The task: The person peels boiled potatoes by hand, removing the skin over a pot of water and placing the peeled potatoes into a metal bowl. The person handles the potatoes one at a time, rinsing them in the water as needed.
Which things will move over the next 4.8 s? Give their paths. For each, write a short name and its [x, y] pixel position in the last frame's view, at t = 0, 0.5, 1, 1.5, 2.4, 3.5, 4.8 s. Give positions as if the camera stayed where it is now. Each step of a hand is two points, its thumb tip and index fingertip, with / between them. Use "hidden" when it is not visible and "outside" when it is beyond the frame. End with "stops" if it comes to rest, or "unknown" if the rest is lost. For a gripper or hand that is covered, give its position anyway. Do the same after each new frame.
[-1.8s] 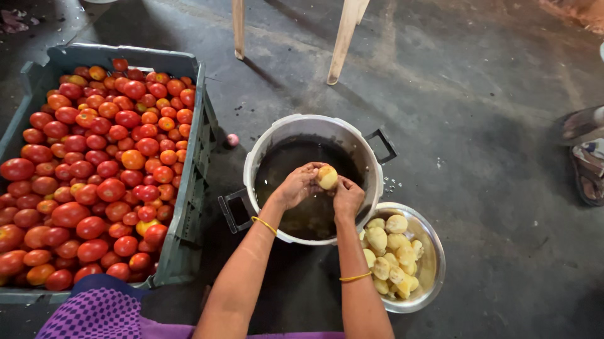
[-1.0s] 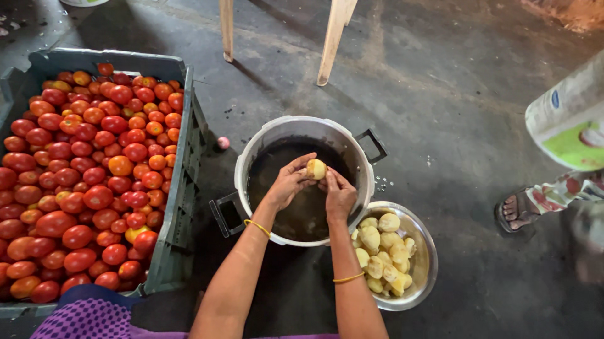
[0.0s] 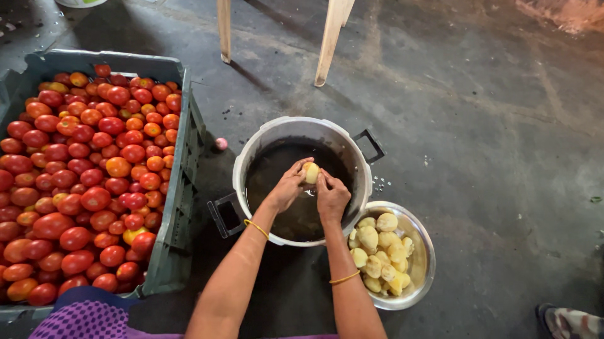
pale yellow boiled potato: [311, 172] [311, 172] [310, 173] [310, 174] [312, 171] [313, 172] [325, 168]
left hand: [305, 170]/[313, 160] [303, 170]/[313, 160] [303, 169]/[313, 162] [307, 170]/[313, 163] [306, 168]/[313, 159] [304, 171]/[304, 164] [297, 170]/[294, 161]

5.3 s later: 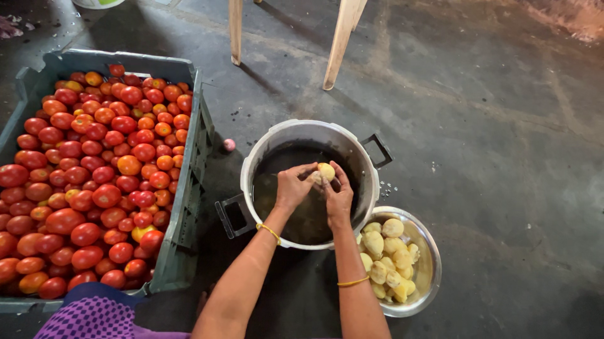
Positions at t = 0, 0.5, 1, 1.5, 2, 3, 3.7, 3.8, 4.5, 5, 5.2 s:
pale yellow boiled potato: [325, 172] [319, 178] [321, 176] [329, 179] [330, 194] [316, 202] [338, 201] [340, 202] [360, 187] [349, 188] [347, 189]
left hand: [317, 173]/[315, 162] [311, 175]/[309, 168] [307, 169]/[310, 169] [303, 191]/[302, 190] [315, 191]/[312, 192] [306, 195]/[302, 193] [319, 193]/[323, 195] [324, 192]/[327, 194] [309, 201]/[305, 188] [330, 205]/[322, 190] [335, 187]/[331, 180]
right hand: [323, 179]/[331, 163] [317, 183]/[322, 167] [326, 178]/[326, 164] [335, 182]/[328, 170] [330, 200]/[332, 187] [312, 208]/[319, 190] [340, 209]/[337, 189] [343, 208]/[341, 188] [382, 183]/[365, 165] [363, 189]/[361, 177] [371, 187]/[357, 176]

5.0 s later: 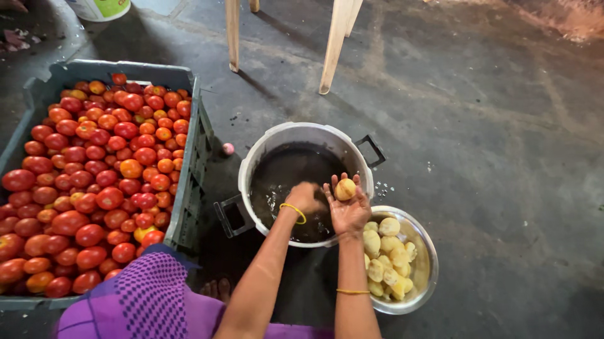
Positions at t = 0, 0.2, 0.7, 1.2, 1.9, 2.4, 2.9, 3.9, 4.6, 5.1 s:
pale yellow boiled potato: [345, 189] [344, 190] [340, 188] [337, 191] [342, 192] [331, 190] [325, 191] [320, 192] [321, 189] [314, 192]
left hand: [328, 206]/[321, 191] [332, 188]/[328, 182] [339, 192]/[335, 190] [328, 181]/[324, 186] [305, 220]/[304, 216] [324, 188]/[322, 179] [321, 186]/[319, 180] [313, 184]/[310, 185] [318, 187]/[316, 179] [305, 181]/[304, 181]
right hand: [359, 190]/[357, 178] [367, 188]/[354, 178] [355, 187]/[344, 180] [354, 186]/[344, 180] [364, 188]/[348, 174] [342, 183]/[336, 171] [336, 182]/[324, 174] [330, 182]/[321, 176] [332, 181]/[323, 172] [327, 182]/[314, 174]

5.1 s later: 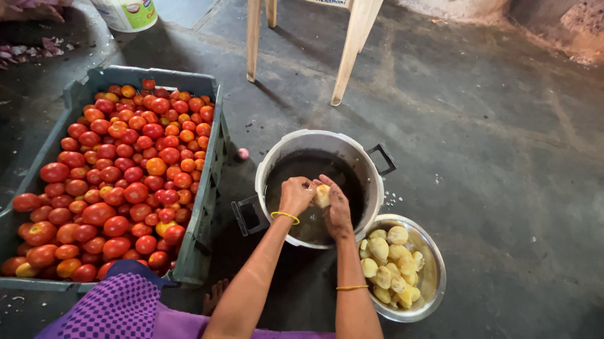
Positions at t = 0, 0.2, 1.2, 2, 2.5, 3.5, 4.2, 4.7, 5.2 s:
left hand: [314, 184]/[314, 185] [322, 184]/[324, 181] [316, 186]/[319, 182] [302, 177]/[306, 175] [306, 215]/[307, 207] [316, 193]/[311, 187] [307, 189]/[302, 190] [312, 187]/[312, 179] [319, 197]/[313, 189]
right hand: [336, 186]/[323, 178] [347, 186]/[335, 176] [331, 186]/[323, 178] [340, 186]/[327, 181] [340, 186]/[331, 178] [318, 192]/[317, 180] [314, 195]/[312, 183] [315, 193]/[323, 176] [321, 201]/[320, 179]

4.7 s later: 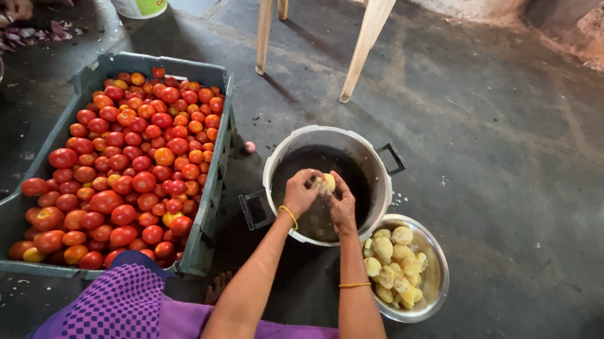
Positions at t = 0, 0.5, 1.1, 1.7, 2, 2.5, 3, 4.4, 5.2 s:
pale yellow boiled potato: [327, 183] [326, 186] [338, 191] [353, 197] [355, 197] [402, 214] [423, 278] stops
left hand: [321, 184]/[320, 176] [327, 194]/[321, 186] [307, 210]/[307, 193] [308, 222]/[310, 218] [306, 215]/[308, 210] [304, 219]/[303, 214] [299, 188]/[300, 179] [311, 195]/[310, 188] [318, 207]/[315, 199]
right hand: [323, 190]/[331, 173] [327, 198]/[328, 176] [358, 184]/[340, 174] [380, 186]/[347, 168] [374, 189]/[352, 170] [414, 199]/[406, 200] [402, 204]/[401, 197] [323, 227]/[320, 225] [323, 220]/[327, 218]

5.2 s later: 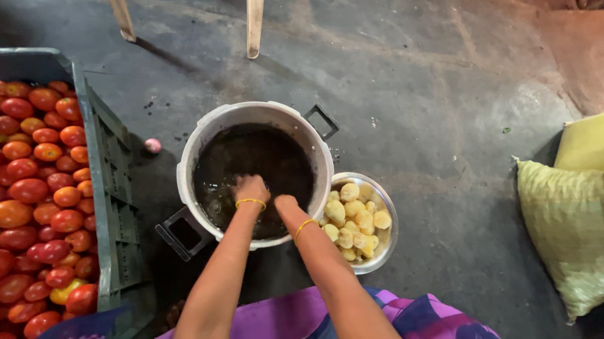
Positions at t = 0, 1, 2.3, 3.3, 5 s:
brown-skinned boiled potato: hidden hidden [258, 170] [246, 198] [196, 195]
left hand: [261, 191]/[256, 183] [258, 173]/[248, 164] [263, 171]/[251, 166] [228, 202]/[238, 181] [223, 217]/[210, 195]
right hand: [273, 199]/[276, 194] [269, 173]/[268, 172] [275, 172]/[275, 172] [275, 191]/[272, 187] [207, 208]/[213, 202]

